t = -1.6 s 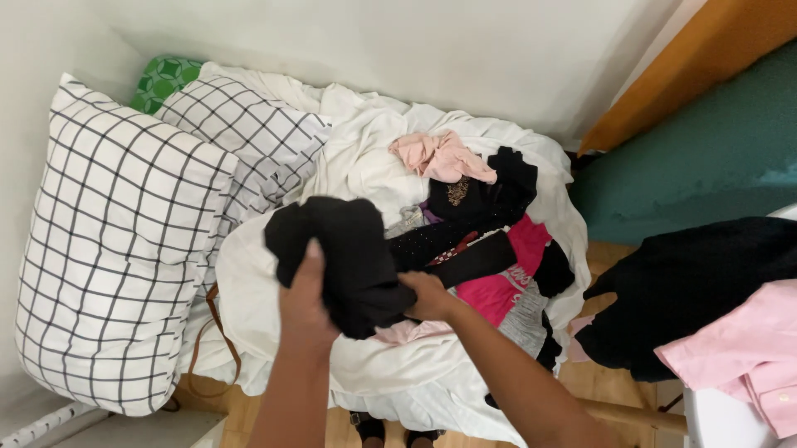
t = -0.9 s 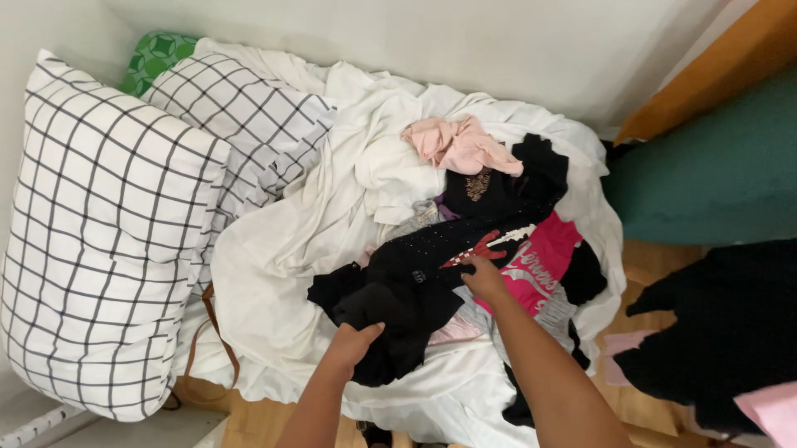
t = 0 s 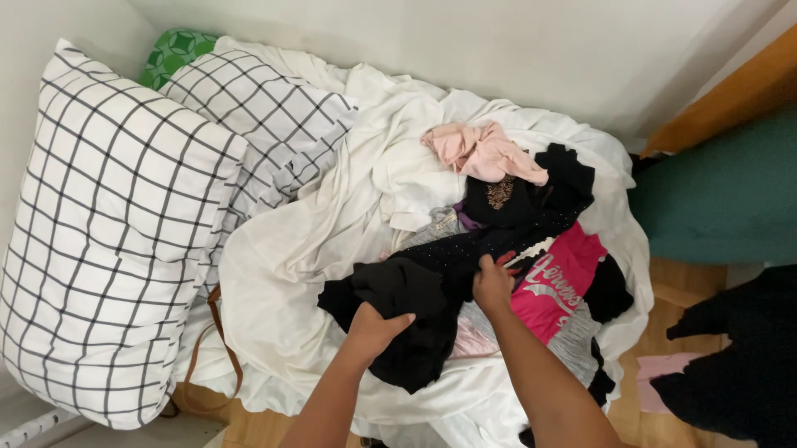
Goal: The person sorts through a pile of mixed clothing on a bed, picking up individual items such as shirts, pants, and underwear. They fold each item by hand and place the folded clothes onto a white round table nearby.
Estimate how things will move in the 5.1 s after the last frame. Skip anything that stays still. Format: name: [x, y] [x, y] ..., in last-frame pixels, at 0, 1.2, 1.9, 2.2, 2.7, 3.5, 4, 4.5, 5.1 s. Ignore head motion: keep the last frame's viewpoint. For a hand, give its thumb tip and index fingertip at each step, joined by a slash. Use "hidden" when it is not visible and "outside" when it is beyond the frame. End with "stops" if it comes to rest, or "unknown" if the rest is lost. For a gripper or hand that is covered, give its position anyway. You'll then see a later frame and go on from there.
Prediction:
plain black garment: [398, 317] [425, 336] [386, 393] [448, 391] [444, 417] [464, 400] [458, 374] [638, 367] [746, 350]
black studded shirt with red print: [492, 239] [427, 251] [538, 345] [547, 283] [534, 304] [548, 302] [529, 270] [712, 234] outside
left hand: [411, 317]/[404, 298] [418, 288]/[418, 234] [546, 394]/[639, 360] [536, 349]/[565, 303] [629, 332]/[678, 295] outside/[662, 364] [585, 285]/[611, 248] unknown
right hand: [481, 276]/[481, 270] [516, 318]/[522, 273] [634, 366]/[614, 273] [790, 258]/[780, 278] [678, 336]/[677, 322] [723, 368]/outside outside outside outside

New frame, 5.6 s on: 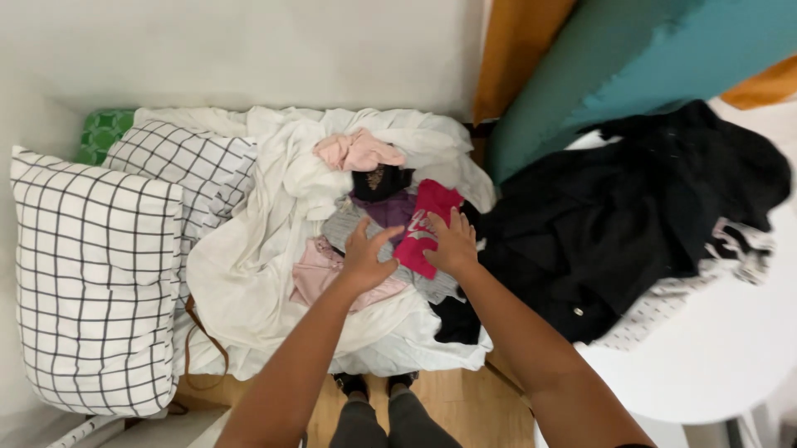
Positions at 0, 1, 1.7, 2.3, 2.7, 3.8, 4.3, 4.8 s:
hot pink printed shirt: [426, 228] [426, 228] [361, 231] [355, 207] [378, 192] [352, 226] [371, 220] [350, 241]
purple garment: [386, 209] [395, 223] [334, 247] [319, 250] [332, 243] [312, 285] [269, 275] [312, 283]
left hand: [397, 262]/[399, 228] [364, 267]/[368, 242] [341, 243]/[335, 238] [324, 271]/[334, 236] [302, 251]/[293, 243] [312, 243]/[307, 239] [226, 249]/[217, 246] [345, 246]/[339, 239]
right hand: [424, 254]/[432, 212] [421, 241]/[424, 226] [349, 271]/[348, 258] [372, 256]/[368, 230] [413, 218]/[406, 194] [434, 198]/[434, 200] [500, 179]/[498, 182] [402, 206]/[394, 208]

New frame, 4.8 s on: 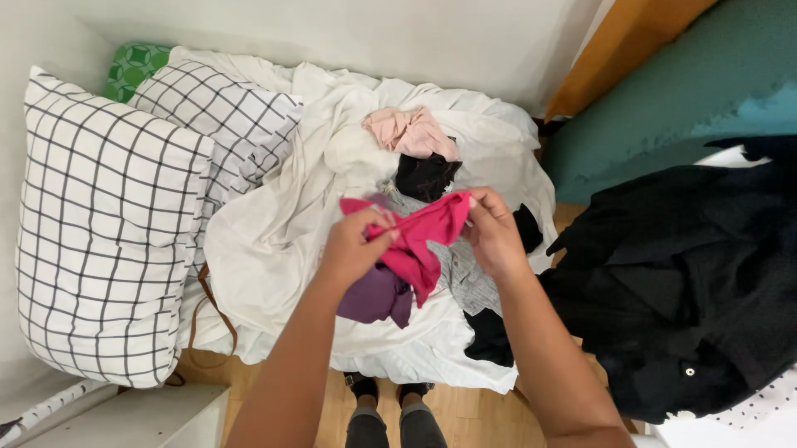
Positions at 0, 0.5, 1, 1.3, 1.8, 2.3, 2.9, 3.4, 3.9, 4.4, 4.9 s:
hot pink printed shirt: [413, 236] [376, 251] [377, 270] [385, 279] [378, 296] [427, 155] [443, 287] [585, 263] [646, 286] [777, 311] outside
purple garment: [374, 292] [357, 282] [353, 263] [352, 269] [354, 306] [367, 301] [365, 327] [528, 322] [615, 347] [693, 395] outside
grey knit garment: [463, 268] [463, 268] [426, 227] [386, 186] [427, 244] [458, 310] outside outside outside stops
left hand: [397, 239]/[390, 229] [358, 240]/[351, 239] [378, 260]/[357, 247] [385, 266]/[372, 237] [386, 259]/[377, 209] [395, 230]/[370, 205] [467, 270]/[522, 242] [573, 206]/[606, 164] [683, 242]/[707, 210] [722, 325]/[719, 193] [549, 257]/[560, 240]
right hand: [472, 199]/[463, 200] [443, 269]/[451, 256] [442, 276]/[450, 268] [429, 231]/[435, 223] [392, 304]/[374, 289] [491, 261]/[491, 231] [538, 284]/[540, 275] outside [581, 311]/[629, 227] [724, 296]/[733, 247] outside

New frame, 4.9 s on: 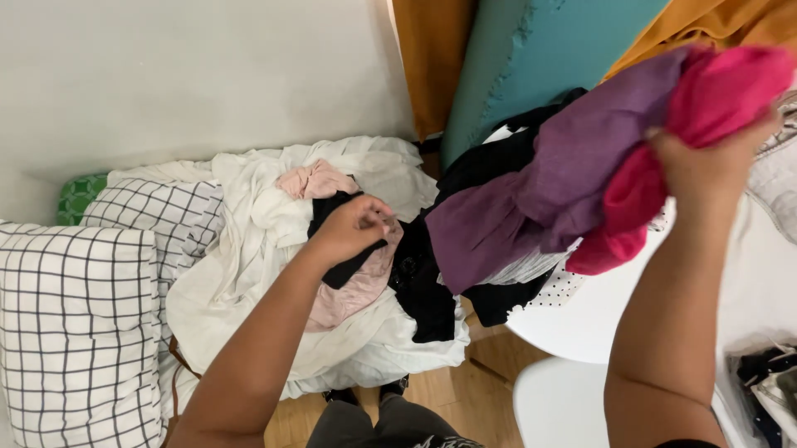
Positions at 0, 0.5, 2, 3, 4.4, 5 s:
hot pink printed shirt: [691, 137] [582, 178] stops
purple garment: [567, 174] [489, 237] stops
small black garment: [349, 255] [349, 255] [331, 258] [274, 274] [265, 256] [283, 263]
pink satin garment: [359, 284] [359, 284] [359, 284] [364, 270] [303, 252] [327, 269]
black sequined garment: [421, 286] [421, 286] [421, 286] [421, 286] [404, 263] [430, 279]
left hand: [385, 233]/[391, 219] [338, 252]/[330, 230] [307, 316]/[307, 288] [277, 294]/[264, 262] [299, 280]/[291, 257] [316, 290]/[325, 265]
right hand: [658, 134]/[763, 94] [431, 243]/[445, 204] [339, 272]/[341, 262] [352, 284]/[354, 270] [371, 271]/[376, 265] [410, 293]/[422, 275]

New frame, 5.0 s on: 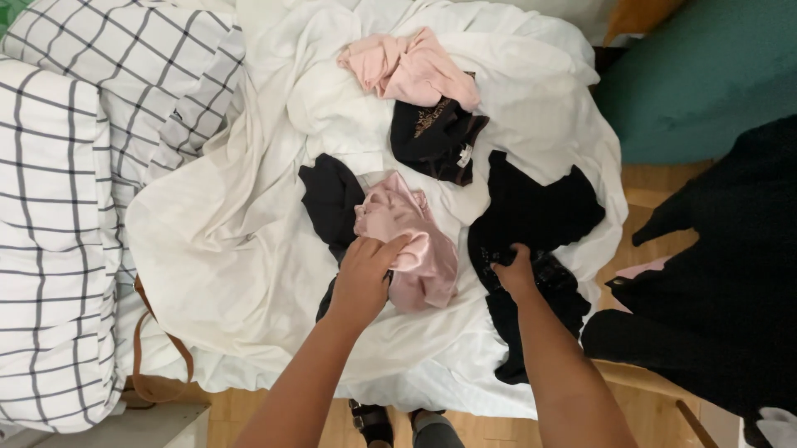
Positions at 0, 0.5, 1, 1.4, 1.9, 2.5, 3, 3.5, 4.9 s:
small black garment: [334, 212] [329, 224] [108, 352] hidden hidden outside outside stops
pink satin garment: [408, 239] [404, 307] outside hidden hidden outside outside stops
black sequined garment: [529, 255] [422, 245] outside hidden hidden outside outside outside hidden
left hand: [381, 269]/[407, 234] [387, 289]/[400, 221] [304, 447]/[361, 400] unknown
right hand: [492, 264]/[515, 243] [401, 270]/[413, 257] outside outside unknown

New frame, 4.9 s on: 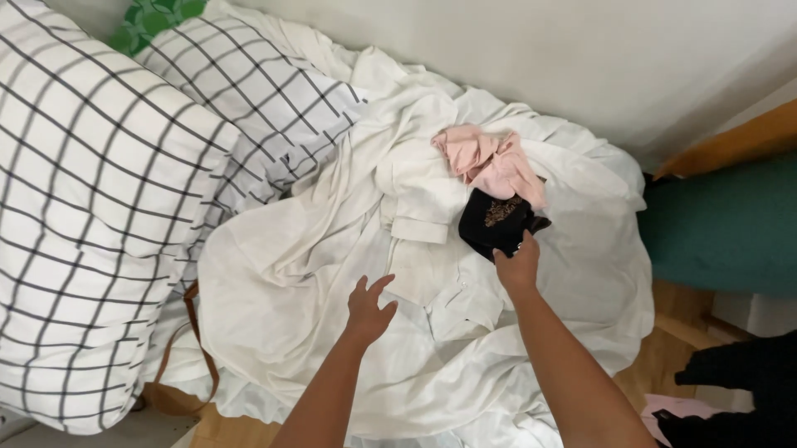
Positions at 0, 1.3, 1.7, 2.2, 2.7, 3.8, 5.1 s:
black top with gold embroidery: [498, 224] [469, 249] [441, 304] [504, 361] outside outside outside
peach pink garment: [489, 162] [465, 176] [432, 225] [481, 332] outside outside outside
white garment: [423, 212] [423, 212] [401, 239] [458, 356] outside hidden outside
left hand: [395, 306]/[391, 277] [405, 282]/[402, 274] [403, 295]/[408, 285] [434, 341]/[433, 298] outside/[594, 369] outside outside
right hand: [495, 251]/[524, 229] [479, 220]/[484, 206] [429, 281]/[430, 267] [453, 376]/[456, 363] outside outside outside

